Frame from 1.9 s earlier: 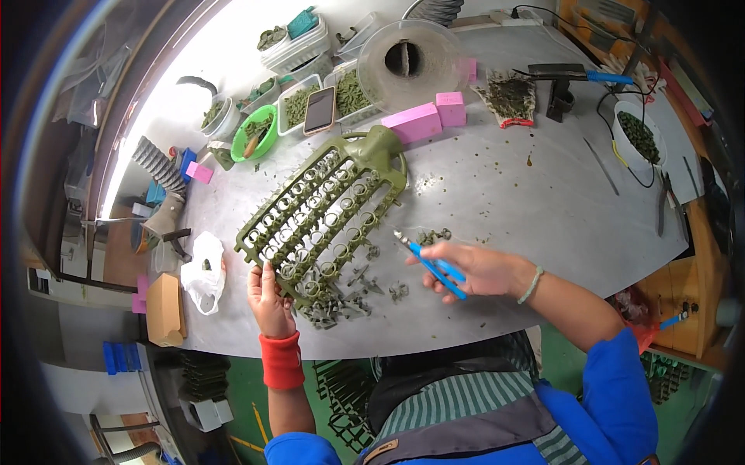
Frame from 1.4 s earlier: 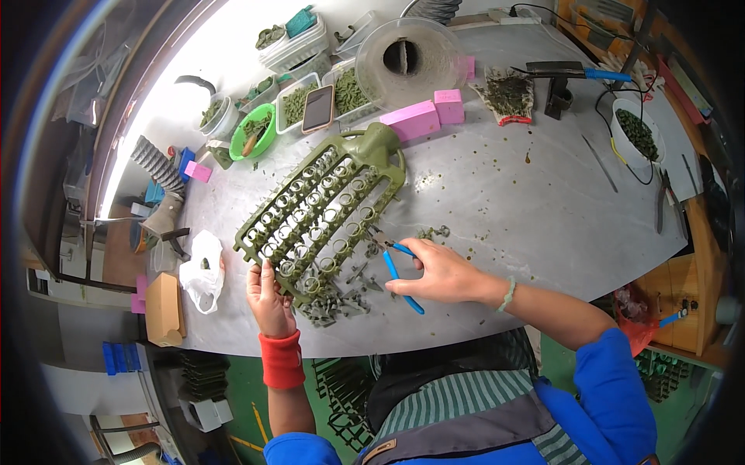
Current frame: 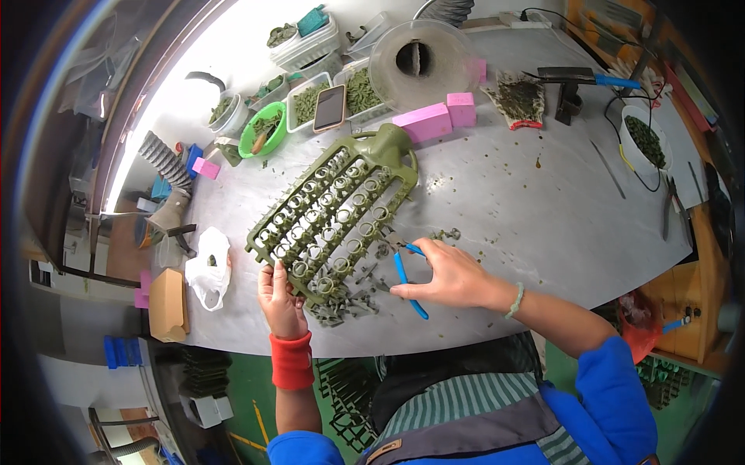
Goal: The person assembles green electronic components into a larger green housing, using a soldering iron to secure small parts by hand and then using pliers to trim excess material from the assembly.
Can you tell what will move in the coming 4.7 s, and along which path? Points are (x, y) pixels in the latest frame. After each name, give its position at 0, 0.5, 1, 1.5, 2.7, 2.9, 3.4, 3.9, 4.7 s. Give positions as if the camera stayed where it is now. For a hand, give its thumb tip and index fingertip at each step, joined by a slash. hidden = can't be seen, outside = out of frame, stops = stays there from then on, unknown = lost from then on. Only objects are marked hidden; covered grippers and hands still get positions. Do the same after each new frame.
blue-handled cutting pliers: (403, 265) (405, 265) (410, 266) (432, 236) (405, 218) (408, 216) (433, 212) (398, 232) (403, 228)
left hand: (276, 263)/(281, 264) (280, 263)/(283, 263) (278, 263)/(282, 263) (270, 260)/(274, 259) (263, 250)/(266, 249) stops
right hand: (399, 293)/(417, 247) (399, 292)/(416, 252) (410, 285)/(417, 274) (446, 267)/(446, 229) (433, 227)/(426, 210) (435, 228)/(432, 212) (464, 228)/(452, 199) (422, 247)/(410, 215) (426, 245)/(417, 220)

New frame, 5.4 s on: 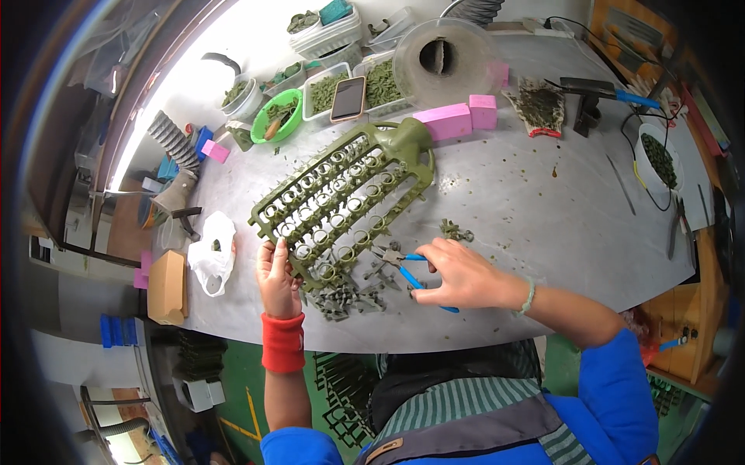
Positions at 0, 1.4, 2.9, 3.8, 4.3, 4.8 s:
green molded frame of ring parts: (345, 199) (369, 213) (363, 202) (364, 200) (365, 203) (370, 205)
blue-handled cutting pliers: (409, 266) (436, 326) (436, 279) (460, 286) (447, 292) (438, 298)
left hand: (280, 242)/(282, 237) (348, 264)/(346, 259) (319, 248)/(317, 249) (318, 250)/(318, 249) (321, 253)/(320, 251) (331, 255)/(329, 253)
right hand: (421, 295)/(424, 258) (425, 357)/(460, 320) (446, 316)/(446, 273) (471, 310)/(470, 300) (450, 325)/(453, 294) (433, 329)/(451, 296)

